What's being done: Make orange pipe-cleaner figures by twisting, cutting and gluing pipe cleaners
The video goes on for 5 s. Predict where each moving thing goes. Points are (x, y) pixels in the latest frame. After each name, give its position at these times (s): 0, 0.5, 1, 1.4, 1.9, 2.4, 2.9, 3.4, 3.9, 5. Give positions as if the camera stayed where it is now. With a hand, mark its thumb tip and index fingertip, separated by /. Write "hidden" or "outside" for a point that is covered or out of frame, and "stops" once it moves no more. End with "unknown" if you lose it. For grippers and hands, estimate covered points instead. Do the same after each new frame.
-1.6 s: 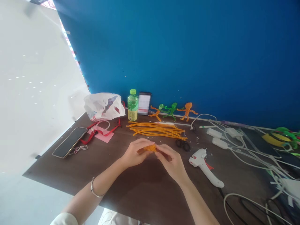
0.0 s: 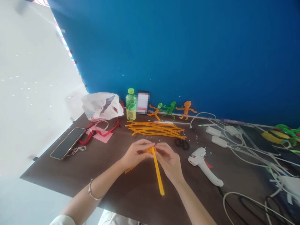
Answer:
orange pipe-cleaner piece with coiled head and long tails: (151, 150) (151, 150) (149, 146) (149, 146) (148, 148) (148, 152) (140, 139) (138, 136) (138, 136) (143, 144)
black-handled scissors: (181, 142) (181, 142) (181, 142) (181, 142) (181, 142) (181, 142) (179, 142) (178, 146) (176, 152) (150, 149)
left hand: (153, 157)/(156, 145) (153, 155)/(155, 144) (149, 149)/(152, 140) (150, 147)/(152, 142) (149, 146)/(150, 143) (149, 146)/(150, 144) (137, 134)/(138, 133) (135, 132)/(135, 131) (135, 133)/(136, 131) (140, 138)/(142, 136)
right hand: (154, 151)/(153, 149) (154, 150)/(153, 147) (155, 151)/(153, 148) (156, 151)/(152, 149) (157, 151)/(153, 148) (157, 151)/(150, 148) (184, 140)/(186, 143) unknown

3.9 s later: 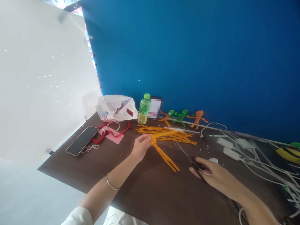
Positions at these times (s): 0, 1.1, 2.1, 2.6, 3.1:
orange pipe-cleaner piece with coiled head and long tails: (153, 141) (158, 148) (161, 151) (163, 148) (163, 148)
black-handled scissors: (193, 161) (165, 155) (176, 141) stops
left hand: (150, 137)/(150, 135) (156, 142)/(157, 141) (161, 147)/(163, 144) (162, 149)/(164, 143) (162, 147)/(165, 144)
right hand: (195, 164)/(204, 169) (162, 157)/(171, 162) (163, 149)/(162, 149) (168, 147)/(167, 148) (168, 149)/(168, 149)

